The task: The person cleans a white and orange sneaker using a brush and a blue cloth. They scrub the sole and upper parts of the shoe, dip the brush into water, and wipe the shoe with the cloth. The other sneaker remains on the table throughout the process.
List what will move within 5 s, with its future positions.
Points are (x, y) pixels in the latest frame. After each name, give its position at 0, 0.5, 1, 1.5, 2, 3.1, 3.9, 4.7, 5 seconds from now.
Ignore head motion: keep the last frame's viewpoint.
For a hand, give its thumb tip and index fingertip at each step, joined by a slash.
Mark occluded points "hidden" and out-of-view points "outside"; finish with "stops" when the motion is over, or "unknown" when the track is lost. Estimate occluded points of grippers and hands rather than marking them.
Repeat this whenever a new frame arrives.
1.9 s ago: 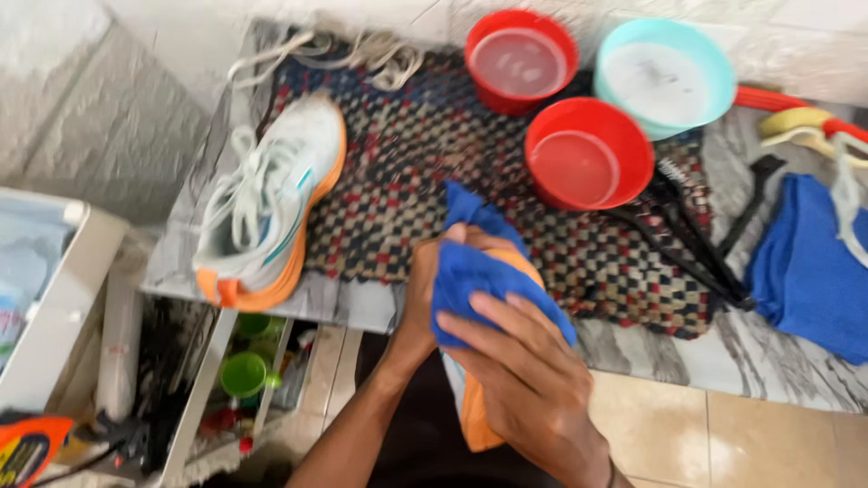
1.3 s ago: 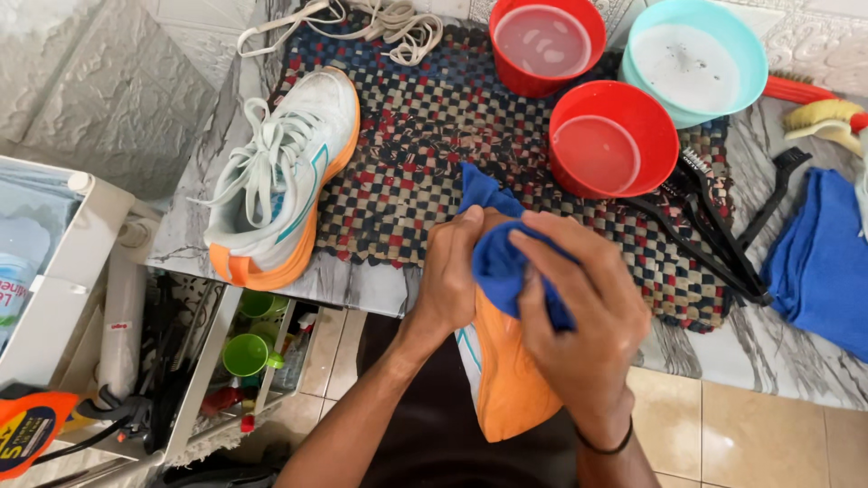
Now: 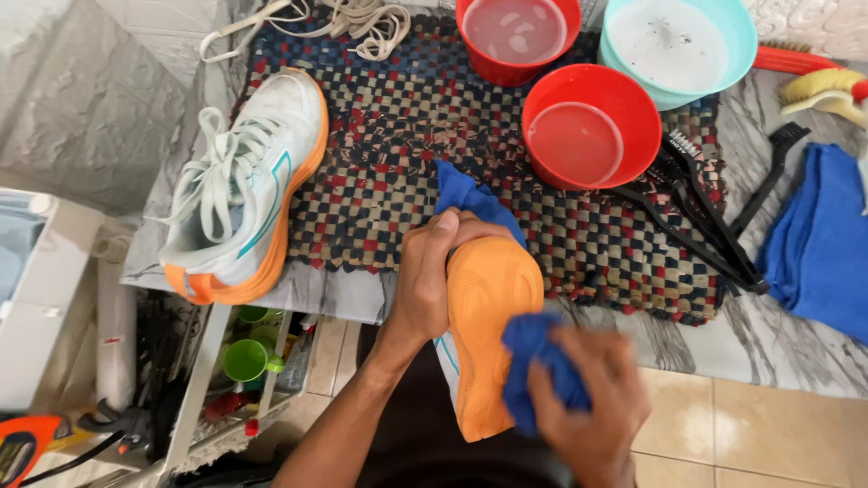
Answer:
white and orange sneaker: (488, 332) (491, 324) (496, 349) (493, 349) (470, 223) (475, 229) (481, 231) (485, 235) (483, 219)
blue wiping cloth: (540, 369) (499, 407) (630, 486) outside (765, 159) stops
black brush with pale bristles: (713, 211) (713, 211) (713, 211) (713, 211) (708, 194) (740, 47) outside outside outside
left hand: (444, 221)/(514, 257) (437, 222)/(511, 250) (443, 230)/(516, 254) (443, 223)/(504, 253) (437, 55)/(426, 99) (451, 76)/(496, 105) (457, 80)/(465, 115) (453, 72)/(500, 109) (435, 48)/(526, 86)
right hand: (543, 362)/(559, 341) (504, 412)/(499, 385) (634, 388)/(648, 357) (793, 429)/(796, 411) (687, 236)/(701, 212) (764, 51)/(771, 39) outside outside outside

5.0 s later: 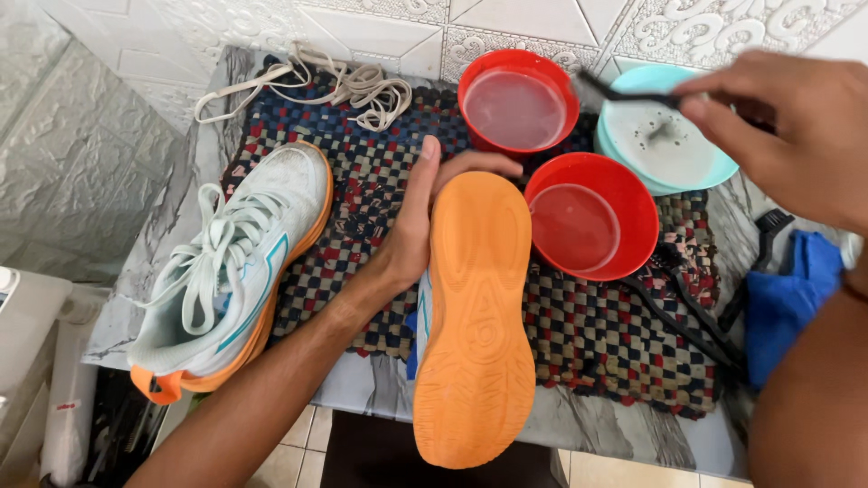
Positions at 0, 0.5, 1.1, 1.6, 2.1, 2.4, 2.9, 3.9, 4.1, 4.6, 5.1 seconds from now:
black brush with pale bristles: (665, 99) (635, 196) (649, 173) (670, 220) (692, 267) (621, 270) (602, 258) (583, 252) (570, 222) (556, 214) (568, 283)
left hand: (431, 148)/(519, 184) (433, 152)/(510, 188) (441, 150)/(509, 189) (435, 155)/(503, 195) (424, 167)/(480, 144) (432, 176)/(488, 197) (430, 182)/(485, 194) (427, 178)/(489, 198) (438, 182)/(499, 204) (446, 190)/(504, 215) (443, 196)/(502, 218)
right hand: (690, 111)/(679, 97) (657, 211)/(632, 201) (673, 189)/(628, 161) (695, 239)/(660, 212) (739, 285)/(707, 262) (597, 238)/(620, 285) (585, 239)/(601, 275) (553, 252)/(548, 277) (547, 219)/(551, 250) (523, 215)/(543, 252) (507, 296)/(539, 336)

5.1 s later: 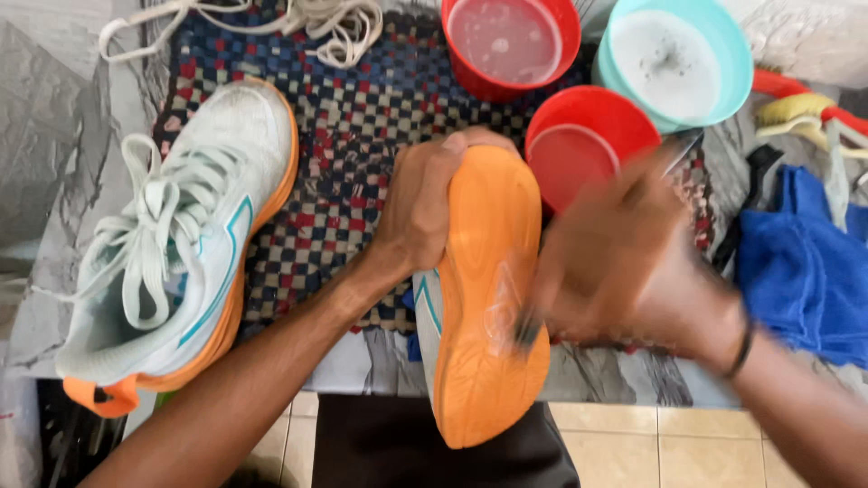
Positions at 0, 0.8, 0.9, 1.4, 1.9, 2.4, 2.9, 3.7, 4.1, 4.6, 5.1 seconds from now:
white and orange sneaker: (486, 296) (488, 296) (484, 297) (486, 298) (487, 303) (488, 305) (493, 293) (505, 290) (508, 291) (509, 298) (502, 297)
black brush with pale bristles: (597, 244) (586, 231) (588, 211) (583, 219) (574, 204) (552, 232) (601, 241) (630, 228) (602, 219) (591, 237) outside
left hand: (453, 148)/(517, 172) (454, 142)/(517, 176) (446, 139)/(512, 170) (446, 140)/(515, 172) (452, 139)/(517, 165) (452, 140)/(518, 172) (437, 141)/(506, 160) (422, 149)/(495, 148) (427, 146)/(492, 152) (422, 151)/(497, 152) (439, 140)/(509, 150)
right hand: (526, 263)/(560, 303) (516, 306)/(585, 210) (511, 256)/(585, 241) (525, 302)/(543, 279) (474, 278)/(467, 283) (506, 234)/(540, 284) (532, 211)/(548, 251) (609, 195)/(598, 236) (585, 196)/(574, 228) (578, 213)/(582, 249) outside

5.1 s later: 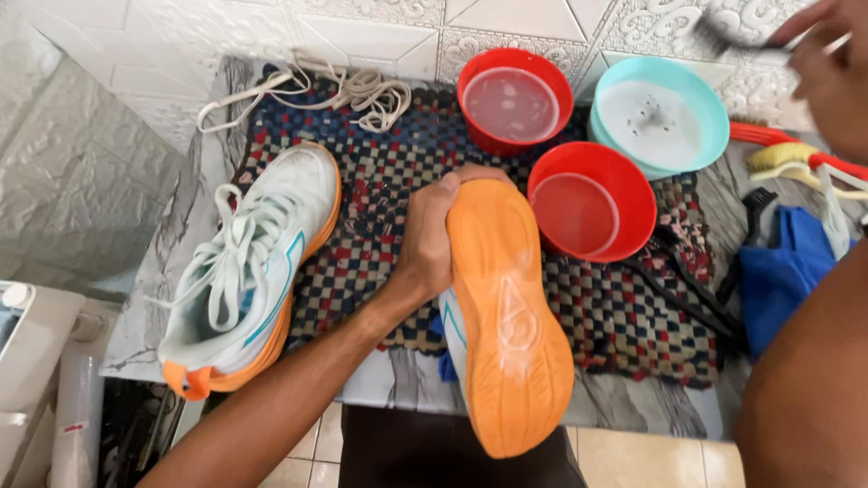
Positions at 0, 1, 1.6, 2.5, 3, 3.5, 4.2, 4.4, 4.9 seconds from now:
black brush with pale bristles: (773, 47) (546, 256) (614, 191) (698, 111) hidden hidden (598, 82) (576, 101) (600, 75)
left hand: (451, 189)/(509, 197) (456, 186)/(513, 198) (457, 185)/(522, 185) (458, 184)/(514, 198) (458, 184)/(515, 194) (449, 186)/(505, 197) (455, 183)/(512, 195) stops
right hand: (811, 54)/(788, 44) (553, 264)/(528, 263) (746, 159)/(707, 119) (721, 130)/(709, 126) unknown

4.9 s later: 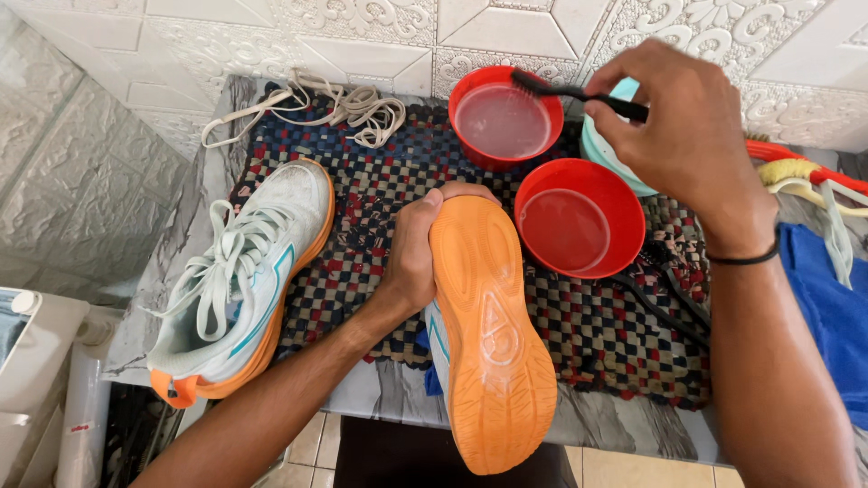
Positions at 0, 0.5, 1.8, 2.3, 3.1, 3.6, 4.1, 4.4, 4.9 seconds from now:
white and orange sneaker: (490, 332) (487, 330) (471, 287) (474, 292) stops
black brush with pale bristles: (580, 94) (596, 110) (656, 155) (648, 233) (702, 263) (726, 280) stops
black brush with dark bristles: (681, 291) (681, 291) (681, 291) (681, 291) (681, 291) (753, 119) (673, 132) (726, 111) (615, 115)
left hand: (434, 201)/(493, 211) (432, 200)/(492, 212) (373, 172)/(443, 172) (381, 182)/(448, 180) stops
right hand: (588, 124)/(588, 116) (608, 131)/(626, 119) (684, 157)/(675, 145) (677, 238)/(673, 227) (681, 304)/(687, 293) (740, 144)/(760, 113) (696, 146)/(679, 133) (742, 127)/(738, 108) (631, 126)/(617, 111)

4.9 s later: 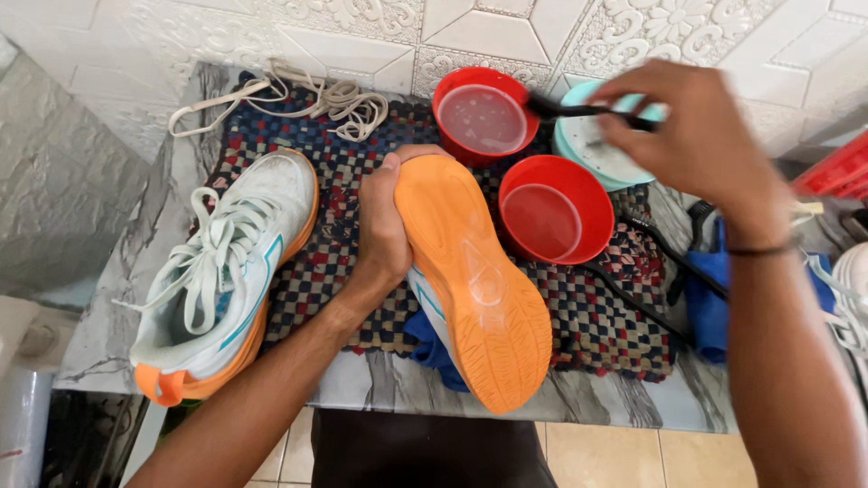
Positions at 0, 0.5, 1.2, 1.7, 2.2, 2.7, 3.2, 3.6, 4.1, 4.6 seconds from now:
black brush with dark bristles: (597, 113) (519, 97) (576, 204) (588, 202) (608, 213) (599, 304) (572, 297) (583, 269) (545, 247) (539, 256)
left hand: (387, 169)/(449, 172) (387, 170)/(448, 172) (386, 171)/(448, 173) (391, 171)/(450, 173) (386, 174)/(449, 173) (392, 181)/(457, 179) (397, 185)/(456, 182) (396, 187)/(456, 179) (397, 189)/(456, 184) (398, 181)/(460, 180)
right hand: (606, 125)/(594, 112) (534, 101)/(529, 95) (610, 221)/(598, 206) (614, 211)/(612, 196) (635, 237)/(621, 211) (587, 280)/(601, 320) (564, 286)/(577, 311) (549, 282)/(577, 296) (492, 272)/(531, 304) (516, 258)/(532, 284)

